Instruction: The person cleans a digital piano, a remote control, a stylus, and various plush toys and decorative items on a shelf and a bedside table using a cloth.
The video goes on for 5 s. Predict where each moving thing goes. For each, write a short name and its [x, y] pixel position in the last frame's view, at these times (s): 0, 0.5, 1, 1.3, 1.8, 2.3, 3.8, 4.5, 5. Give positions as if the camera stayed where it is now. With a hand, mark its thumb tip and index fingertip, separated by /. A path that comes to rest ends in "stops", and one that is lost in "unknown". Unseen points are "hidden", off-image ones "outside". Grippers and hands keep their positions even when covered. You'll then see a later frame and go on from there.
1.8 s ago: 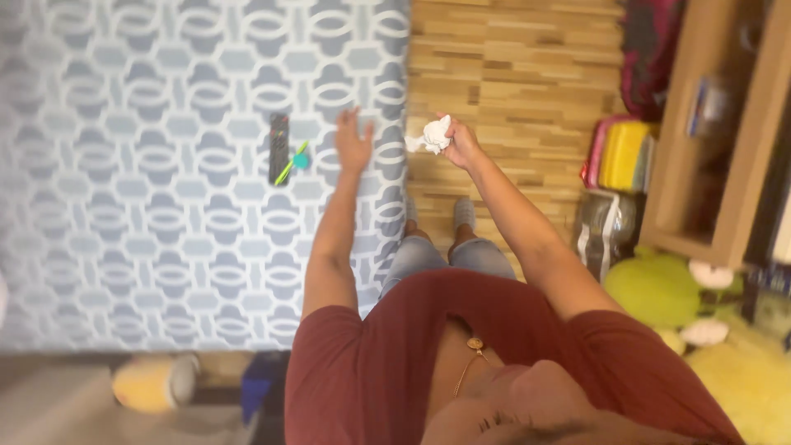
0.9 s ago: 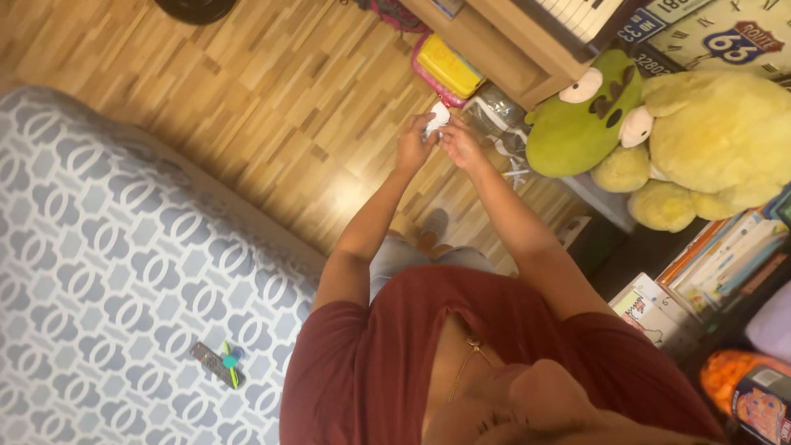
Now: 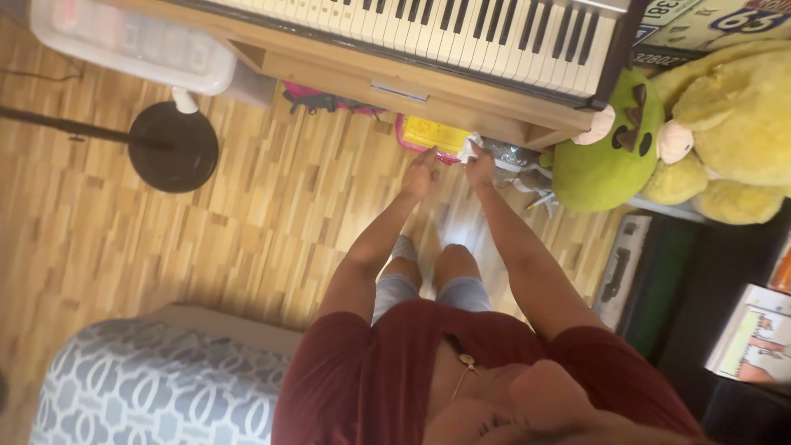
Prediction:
white cleaning cloth: [470, 148] [521, 124] [472, 100] [443, 108] [432, 84] [456, 111] [300, 49] [247, 53] [246, 46]
left hand: [436, 170]/[435, 146] [430, 142]/[435, 125] [434, 133]/[436, 117] [439, 128]/[441, 110] [429, 94]/[429, 83] [443, 126]/[451, 116] [293, 53]/[291, 46] [247, 63]/[240, 59] [243, 51]/[236, 47]
right hand: [469, 154]/[469, 132] [511, 121]/[515, 111] [464, 115]/[460, 105] [454, 121]/[448, 112] [462, 123]/[467, 106] [483, 130]/[488, 116] [367, 103]/[363, 86] [369, 99]/[366, 84] [370, 97]/[368, 83]

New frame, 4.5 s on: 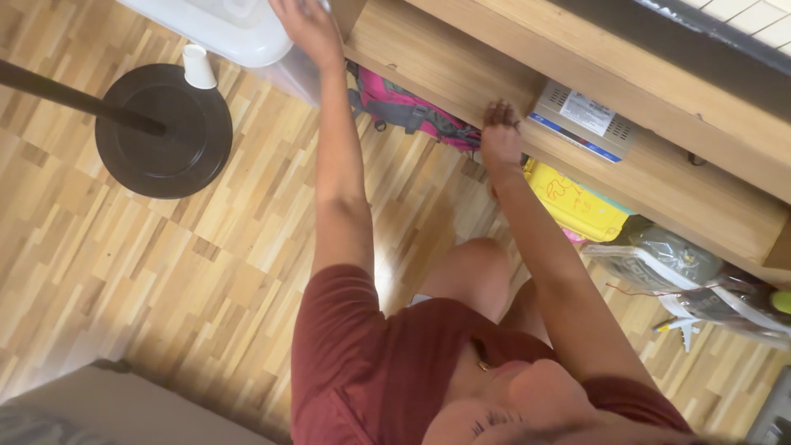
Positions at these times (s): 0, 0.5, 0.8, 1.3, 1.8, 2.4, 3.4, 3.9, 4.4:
white cleaning cloth: [324, 6] outside [365, 61] [531, 159] [647, 222] outside outside outside outside
left hand: [318, 22]/[309, 13] outside [365, 71]/[363, 56] [526, 168]/[531, 161] [639, 215]/[660, 207] [658, 215]/[678, 203] [670, 231]/[692, 216] outside outside
right hand: [491, 128]/[494, 104] [492, 126]/[497, 103] [486, 124]/[491, 103] [559, 179]/[562, 165] [645, 221]/[643, 217] outside outside outside outside

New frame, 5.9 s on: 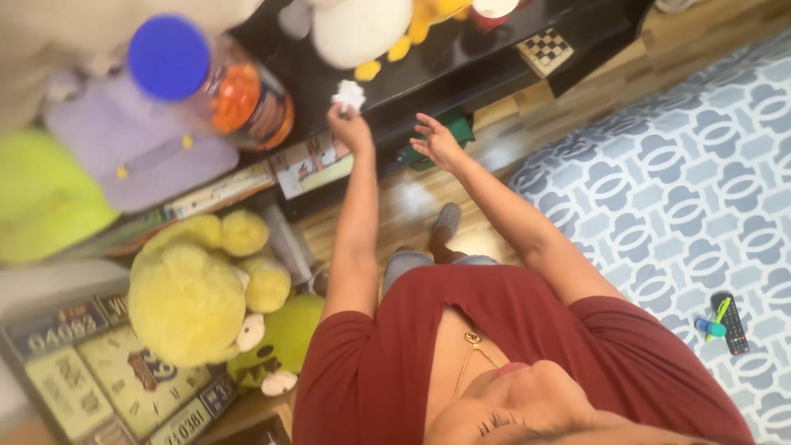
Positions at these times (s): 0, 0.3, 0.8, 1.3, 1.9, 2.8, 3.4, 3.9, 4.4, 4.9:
white cleaning cloth: [349, 95] [335, 83] [335, 83] hidden hidden hidden hidden hidden hidden hidden
left hand: [348, 104]/[335, 102] [398, 97]/[374, 82] [576, 66]/[577, 60] [681, 53]/[671, 57] [751, 5]/[730, 19] outside outside outside outside outside
right hand: [424, 135]/[420, 114] [447, 101]/[441, 93] [587, 85]/[560, 75] [667, 86]/[678, 77] [763, 76]/[758, 78] outside [729, 24]/[729, 22] outside outside outside

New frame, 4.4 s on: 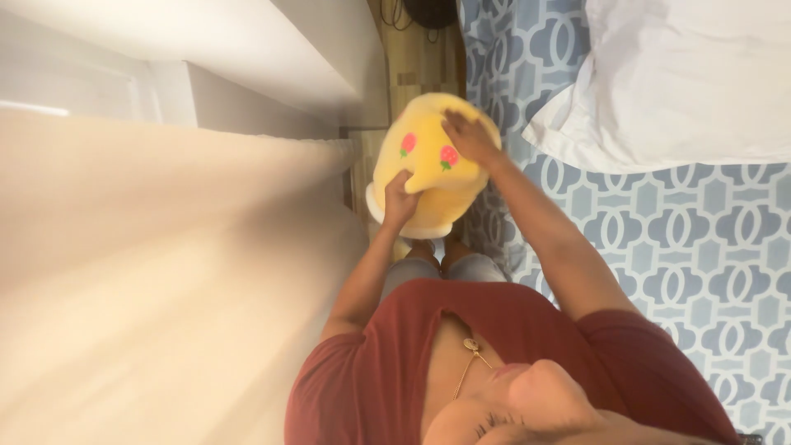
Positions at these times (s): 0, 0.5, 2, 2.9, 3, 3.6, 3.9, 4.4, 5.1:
yellow bubble tea plush toy: [430, 164] [450, 114] [457, 94] [479, 142] [485, 136] [510, 133] [504, 102] [491, 79] [499, 110]
left hand: [422, 188]/[417, 181] [391, 129]/[389, 107] [401, 124]/[403, 103] [498, 175]/[516, 146] [471, 125]/[479, 111] [442, 140]/[429, 115] [465, 167]/[421, 113] [412, 110]/[426, 81] [427, 126]/[422, 83]
right hand: [478, 93]/[481, 77] [531, 100]/[513, 84] [526, 123]/[577, 81] [569, 124]/[571, 103] [577, 132]/[577, 106] [620, 121]/[601, 95] [600, 105]/[567, 78] [595, 176]/[619, 127] [591, 120]/[587, 76]

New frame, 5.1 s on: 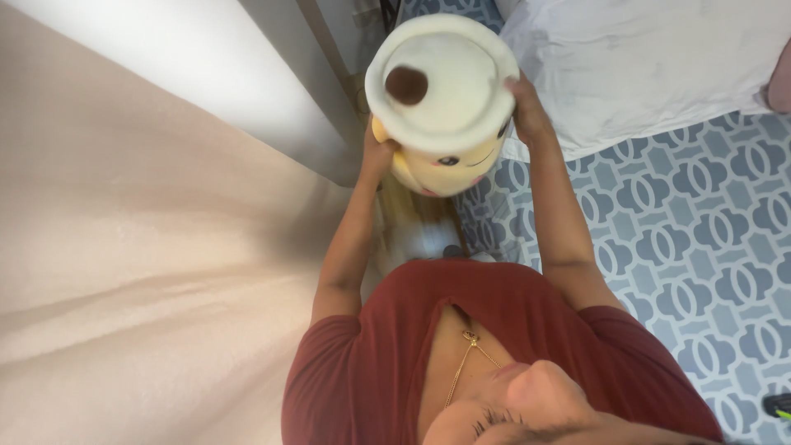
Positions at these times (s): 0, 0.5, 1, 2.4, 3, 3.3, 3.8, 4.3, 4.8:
yellow bubble tea plush toy: [441, 104] [417, 116] [432, 42] outside outside outside outside outside hidden
left hand: [397, 132]/[386, 106] [379, 125]/[369, 93] [413, 72]/[398, 70] outside outside outside outside [579, 184]/[605, 173] [556, 318]/[575, 330]
right hand: [501, 88]/[492, 68] [457, 124]/[459, 105] [469, 44]/[473, 27] outside outside outside outside [578, 204]/[611, 194] [536, 351]/[550, 361]

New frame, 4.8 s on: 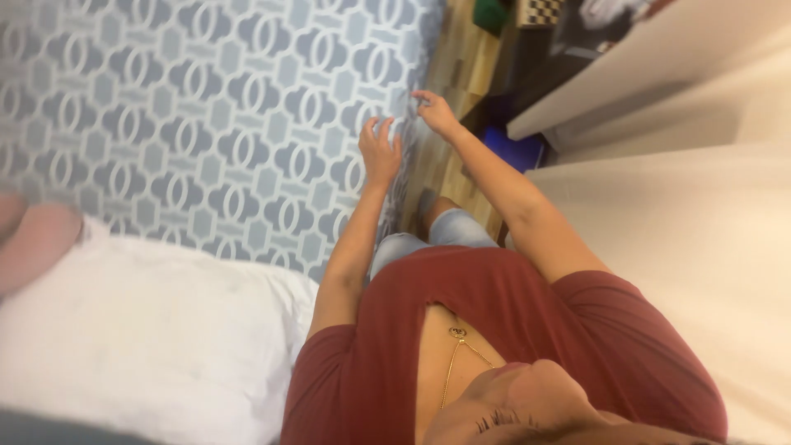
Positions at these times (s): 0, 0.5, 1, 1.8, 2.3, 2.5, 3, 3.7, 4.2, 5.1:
left hand: [397, 136]/[388, 118] [469, 53]/[470, 36] outside outside outside outside outside outside outside outside
right hand: [421, 110]/[412, 94] [493, 48]/[489, 35] outside outside outside outside outside outside outside outside

